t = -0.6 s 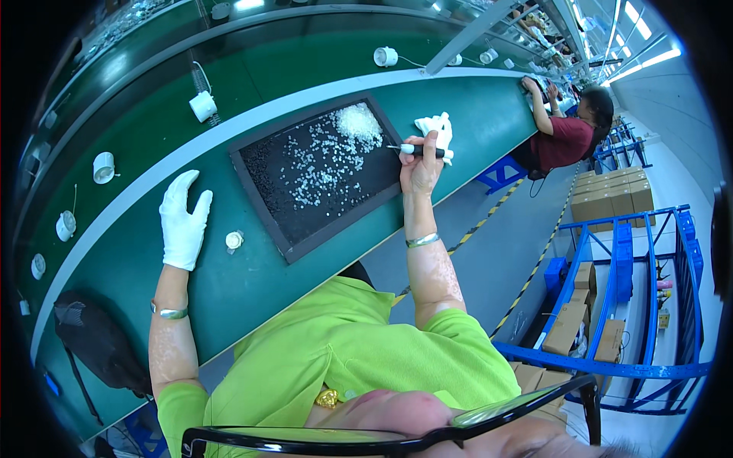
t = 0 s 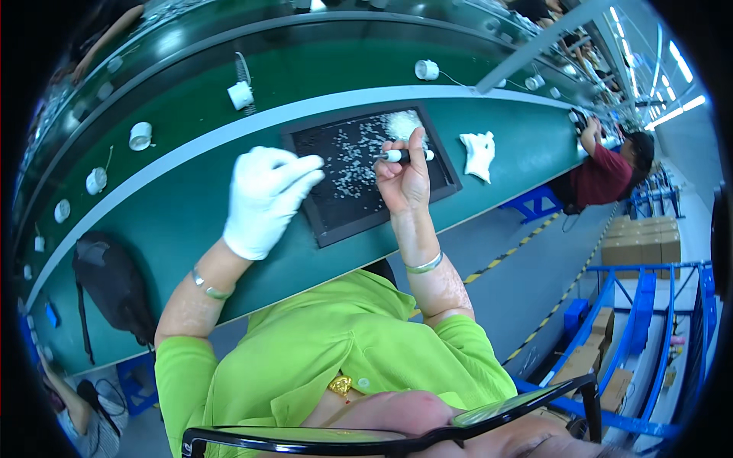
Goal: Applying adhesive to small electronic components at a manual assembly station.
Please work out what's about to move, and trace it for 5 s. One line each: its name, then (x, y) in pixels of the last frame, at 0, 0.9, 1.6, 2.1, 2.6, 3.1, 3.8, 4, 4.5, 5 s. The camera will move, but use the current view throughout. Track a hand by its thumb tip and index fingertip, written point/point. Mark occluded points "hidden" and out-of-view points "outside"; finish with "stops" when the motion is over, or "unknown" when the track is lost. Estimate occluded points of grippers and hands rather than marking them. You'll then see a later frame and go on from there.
black and white pen-shaped applicator tool: (407, 156) (363, 154) (450, 147) (459, 148) (452, 145) (452, 143) (451, 144) (454, 145) (454, 145) (463, 144)
left hand: (315, 181)/(316, 166) (324, 177)/(326, 159) (251, 144)/(255, 133) (254, 135)/(258, 143) (250, 134)/(255, 149) (246, 132)/(256, 142) (243, 132)/(233, 121) (237, 128)/(248, 130) (235, 127)/(244, 122) (259, 128)/(262, 122)
right hand: (427, 133)/(401, 148) (381, 124)/(359, 147) (466, 133)/(449, 139) (478, 138)/(458, 140) (474, 136)/(454, 139) (475, 135)/(453, 138) (473, 135)/(454, 137) (478, 136)/(458, 137) (478, 136)/(458, 138) (483, 133)/(468, 140)

